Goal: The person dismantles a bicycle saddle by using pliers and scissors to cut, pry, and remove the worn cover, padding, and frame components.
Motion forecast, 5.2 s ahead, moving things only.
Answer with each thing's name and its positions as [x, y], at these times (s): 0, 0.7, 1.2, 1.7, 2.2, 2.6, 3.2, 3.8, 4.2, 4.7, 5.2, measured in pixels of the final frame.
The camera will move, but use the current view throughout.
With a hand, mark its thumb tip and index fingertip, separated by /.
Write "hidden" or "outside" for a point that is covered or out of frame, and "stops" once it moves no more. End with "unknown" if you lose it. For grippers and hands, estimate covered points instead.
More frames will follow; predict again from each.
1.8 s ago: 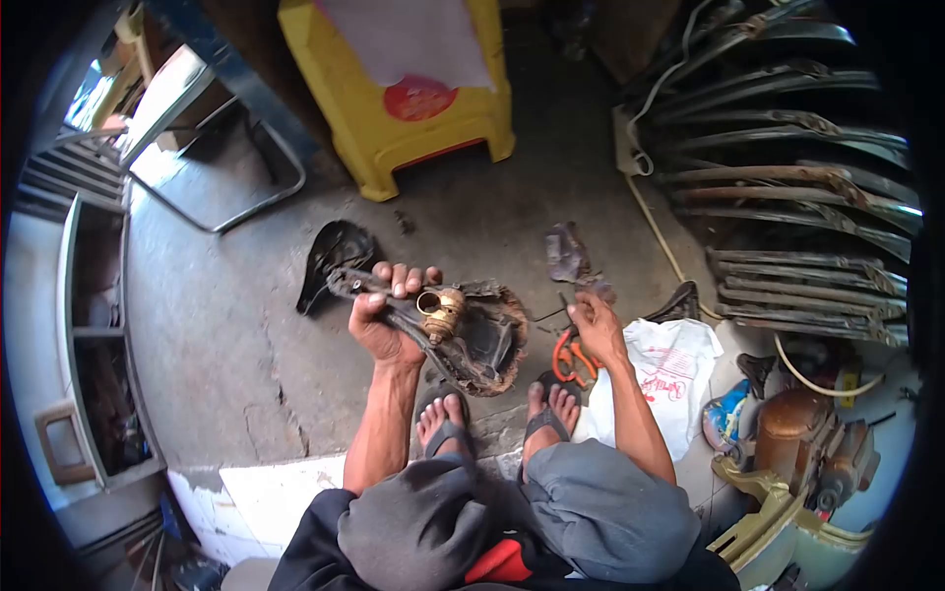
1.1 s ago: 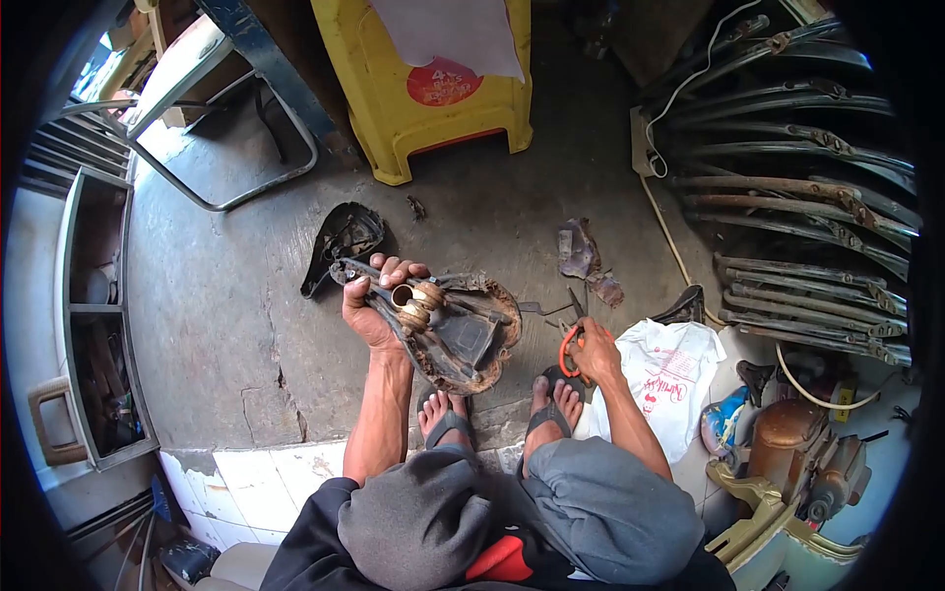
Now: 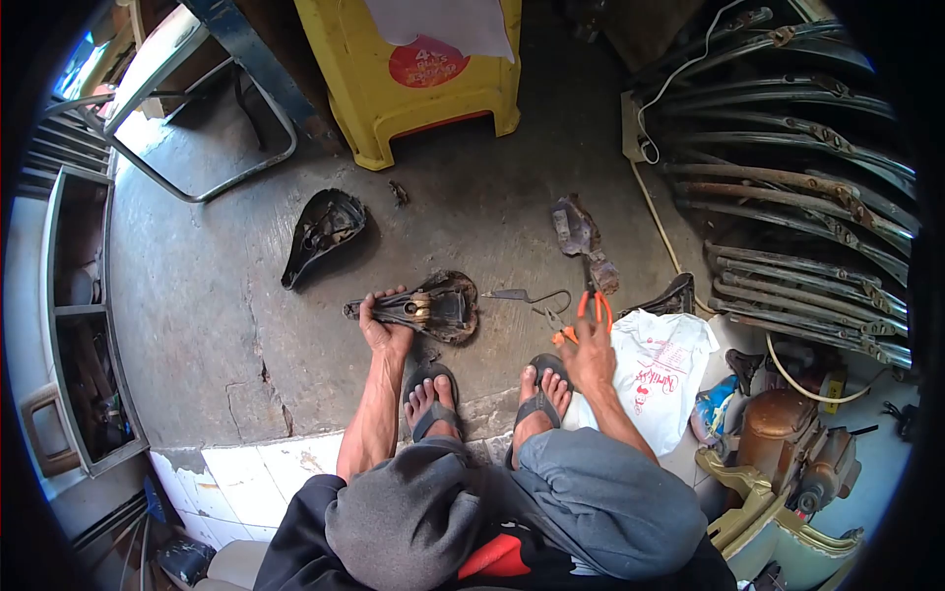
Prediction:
worn bicycle saddle with brass clamp: [431, 307] [430, 308] [431, 309] [433, 308] [428, 297] [422, 283] [426, 296] [438, 302] [434, 320] [446, 330] [436, 325]
orange-handled pliers: [563, 334] [565, 334] [492, 346] [510, 332] [503, 328] [505, 330] [531, 318] [523, 330] [506, 342] [490, 432] [506, 384]
left hand: [372, 297]/[380, 295] [363, 297]/[382, 298] [363, 295]/[381, 298] [365, 284]/[390, 287] [354, 275]/[375, 278] [347, 270]/[369, 267] [366, 262]/[399, 266] [364, 251]/[389, 263] [397, 243]/[389, 251] [451, 251]/[471, 262] [432, 243]/[422, 253]
right hand: [566, 346]/[583, 319] [554, 354]/[567, 339] [497, 342]/[486, 359] [501, 347]/[510, 348] [496, 348]/[510, 338] [506, 336]/[494, 342] [526, 326]/[517, 334] [524, 344]/[522, 327] [507, 355]/[506, 343] [509, 404]/[504, 442] [523, 391]/[507, 393]

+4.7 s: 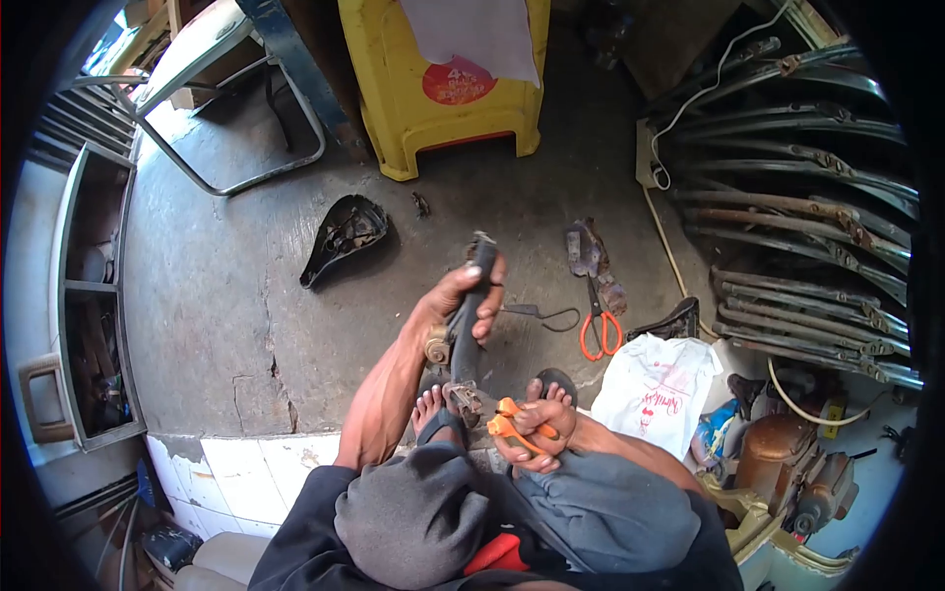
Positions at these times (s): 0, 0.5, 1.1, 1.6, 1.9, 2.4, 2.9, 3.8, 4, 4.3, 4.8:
worn bicycle saddle with brass clamp: [464, 332] [451, 331] [465, 333] [459, 332] [467, 337] [468, 336] [467, 352] [466, 328] [462, 325] [466, 318] [474, 299]
orange-handled pliers: [506, 420] [523, 379] [523, 359] [521, 375] [521, 396] [526, 371] [523, 398] [541, 365] [525, 374] [529, 371] [500, 365]
left hand: [474, 258]/[491, 271] [453, 252]/[442, 262] [461, 255]/[443, 260] [475, 249]/[467, 262] [475, 251]/[495, 271] [470, 255]/[460, 264] [494, 278]/[483, 287] [487, 252]/[466, 247] [470, 246]/[458, 256] [443, 239]/[445, 257] [404, 234]/[426, 250]
right hand: [519, 406]/[512, 443] [532, 396]/[516, 399] [517, 378]/[526, 382] [520, 394]/[517, 384] [521, 411]/[511, 412] [523, 384]/[526, 392] [522, 417]/[516, 419] [536, 390]/[532, 381] [522, 394]/[518, 391] [525, 396]/[525, 381] [503, 388]/[509, 368]

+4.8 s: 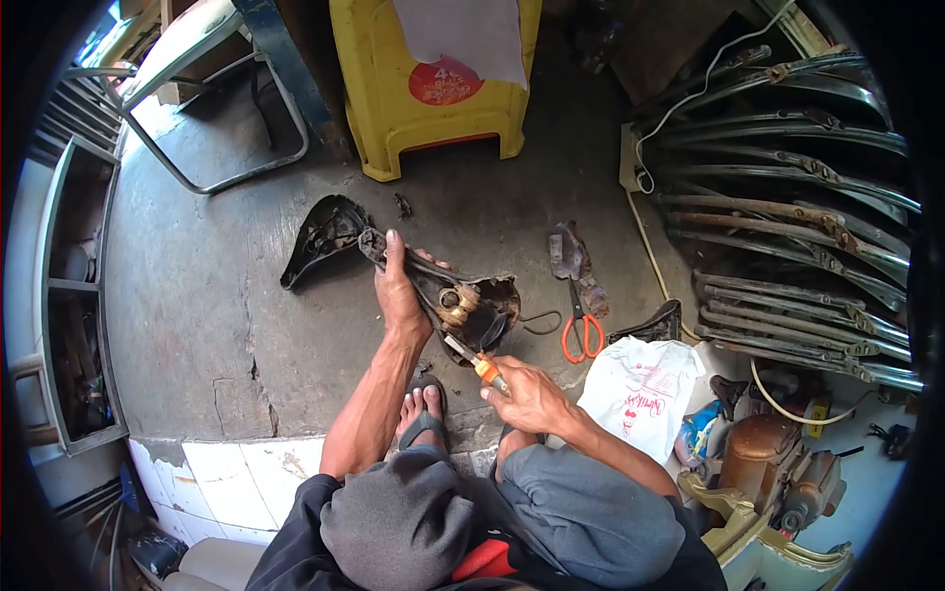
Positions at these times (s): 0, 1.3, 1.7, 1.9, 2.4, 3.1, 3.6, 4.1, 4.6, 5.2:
worn bicycle saddle with brass clamp: [456, 301] [440, 290] [431, 294] [436, 300] [426, 280] [398, 281] [441, 300] [425, 286] [396, 252] [388, 276]
orange-handled pliers: [483, 368] [476, 351] [474, 358] [477, 371] [479, 340] [465, 347] [485, 380] [471, 378] [479, 340] [467, 338]
left hand: [387, 235]/[408, 252] [361, 250]/[384, 256] [361, 225]/[378, 239] [369, 232]/[391, 247] [351, 253]/[370, 253] [377, 261]/[374, 247] [438, 284]/[427, 265] [364, 221]/[389, 228] [296, 242]/[331, 229] [351, 251]/[352, 243]
right hand: [486, 392]/[491, 371] [485, 374]/[490, 353] [493, 379]/[488, 358] [481, 391]/[481, 374] [492, 369]/[494, 350] [458, 367]/[483, 372] [460, 366]/[475, 381] [458, 387]/[464, 399] [468, 364]/[477, 347] [462, 366]/[478, 348]

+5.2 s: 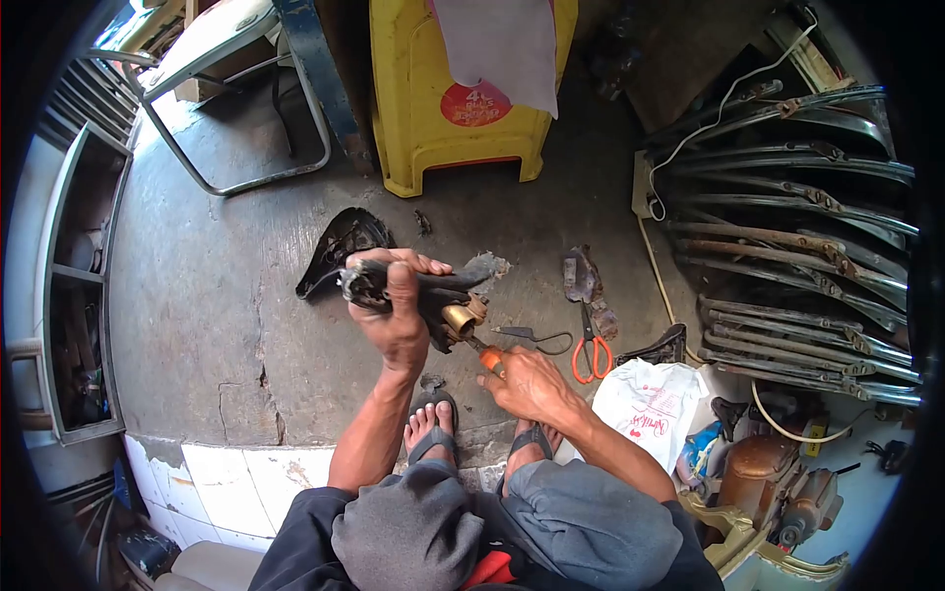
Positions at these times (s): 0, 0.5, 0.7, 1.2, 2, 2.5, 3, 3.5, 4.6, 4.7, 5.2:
worn bicycle saddle with brass clamp: [430, 294] [448, 296] [413, 268] [398, 280] [443, 298] [427, 296] [427, 264] [526, 319] [527, 370] [529, 366] [500, 314]
orange-handled pliers: [489, 356] [498, 355] [524, 356] [517, 353] [513, 351] [506, 356] [536, 363] [576, 378] [581, 355] [626, 339] [583, 344]
left hand: [396, 267]/[394, 259] [415, 268]/[410, 261] [307, 249]/[343, 243] [293, 260]/[330, 260] [401, 272]/[407, 262] [367, 262]/[380, 261] [356, 262]/[385, 244] [462, 288]/[471, 303] [528, 365]/[513, 343] [528, 369]/[513, 345] [505, 326]/[496, 303]
right hand: [484, 382]/[498, 366] [491, 378]/[500, 369] [499, 373]/[505, 365] [507, 374]/[513, 362] [506, 377]/[518, 368] [501, 387]/[510, 370] [504, 370]/[500, 377] [549, 385]/[540, 390] [563, 365]/[564, 366] [599, 347]/[596, 352] [557, 356]/[572, 335]

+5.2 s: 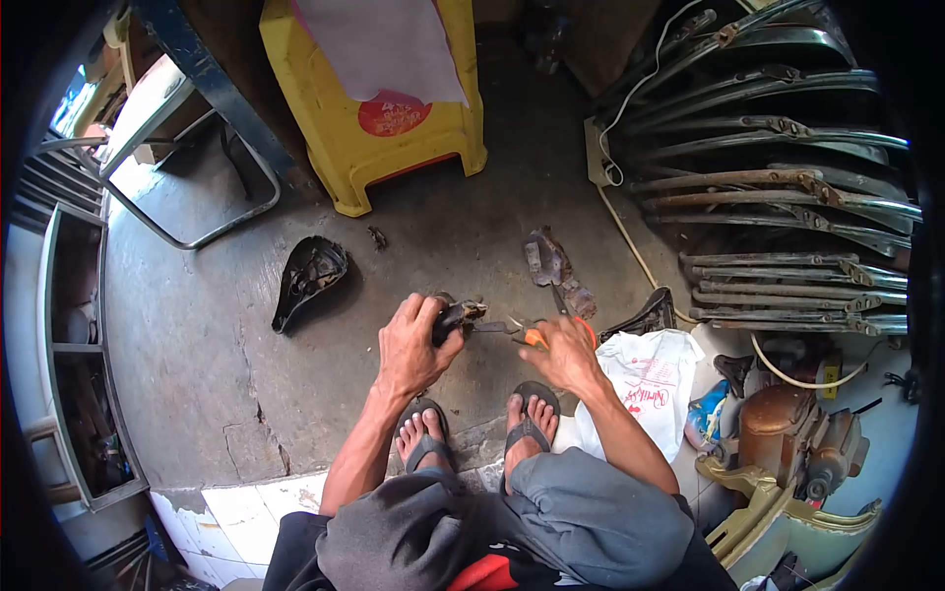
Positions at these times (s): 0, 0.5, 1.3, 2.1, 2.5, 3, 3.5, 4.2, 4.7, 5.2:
worn bicycle saddle with brass clamp: [447, 318] [439, 325] [459, 364] [476, 340] [508, 357] [454, 326] [456, 326] [456, 325] [446, 337] [447, 338]
orange-handled scissors: [570, 316] [570, 316] [570, 316] [570, 316] [570, 316] [572, 322] [570, 323] [552, 334] [495, 384] [492, 369]
orange-handled pliers: [530, 335] [541, 353] stops
large purplish scrap of saddle cover: [545, 257] [545, 257] [545, 257] [545, 257] [545, 257] [545, 257] [545, 257] [537, 252] [470, 284] [470, 284]
small brown scrap of saddle cover: hidden [452, 308] [545, 238] [506, 229] stops
short black strip of saddle cover: hidden hidden hidden hidden [585, 294] [528, 299] stops
left hand: [455, 328]/[441, 308] [441, 333]/[430, 308] [436, 359]/[426, 342] [462, 358]/[456, 338] [468, 385]/[478, 358] [434, 364]/[444, 335] [460, 359]/[450, 338] [442, 338]/[438, 337] [441, 346]/[439, 341] [448, 360]/[447, 353]
right hand: [524, 347]/[538, 323] [462, 299]/[454, 295] [548, 263]/[555, 255] [476, 323]/[480, 329] [593, 279]/[591, 285] [533, 335]/[543, 316] [553, 351]/[563, 326] [547, 349]/[564, 340] [496, 373]/[487, 404] [471, 366]/[490, 389]

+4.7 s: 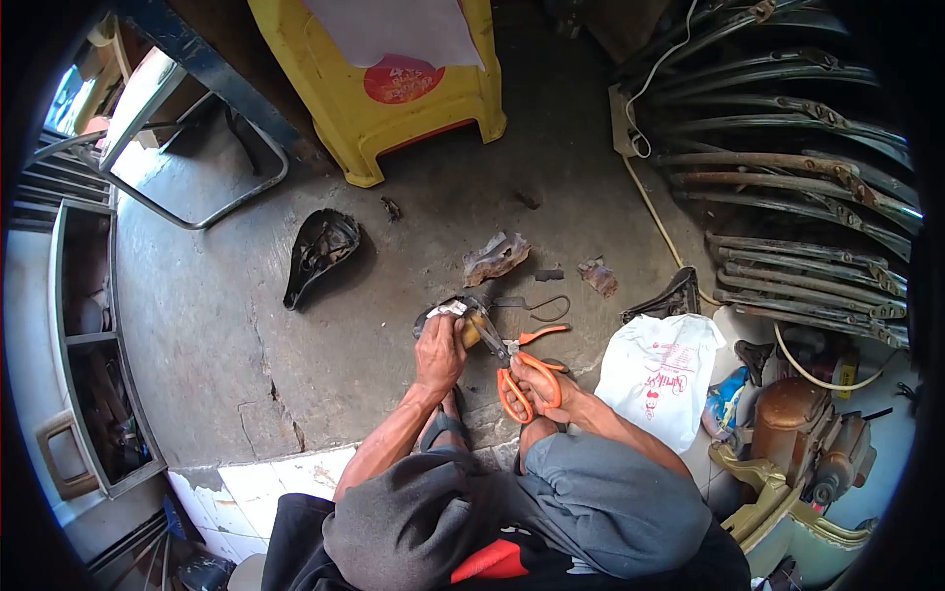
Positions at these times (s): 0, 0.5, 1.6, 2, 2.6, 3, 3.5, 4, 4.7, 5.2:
worn bicycle saddle with brass clamp: [462, 315] [464, 315] [470, 313] [466, 316] [522, 308] [561, 302] [540, 299] [544, 300] [535, 312] [506, 330]
orange-handled scissors: [512, 372] [509, 357] [488, 365] [551, 362] [632, 356] stops
left hand: [458, 324]/[455, 319] [464, 338]/[463, 332] [450, 332]/[447, 323] [456, 324]/[441, 324] [520, 318]/[504, 333] [539, 352]/[515, 373] [491, 329]/[469, 316] [509, 351]/[483, 300] [518, 324]/[508, 314] [498, 309]/[476, 311]
right hand: [515, 355]/[505, 385] [489, 346]/[508, 370] [483, 364]/[500, 377] [552, 367]/[569, 346] [498, 267]/[535, 256] [581, 220]/[581, 225] [578, 227]/[588, 239] [576, 223]/[599, 239] [561, 249]/[558, 246] [500, 244]/[506, 278]

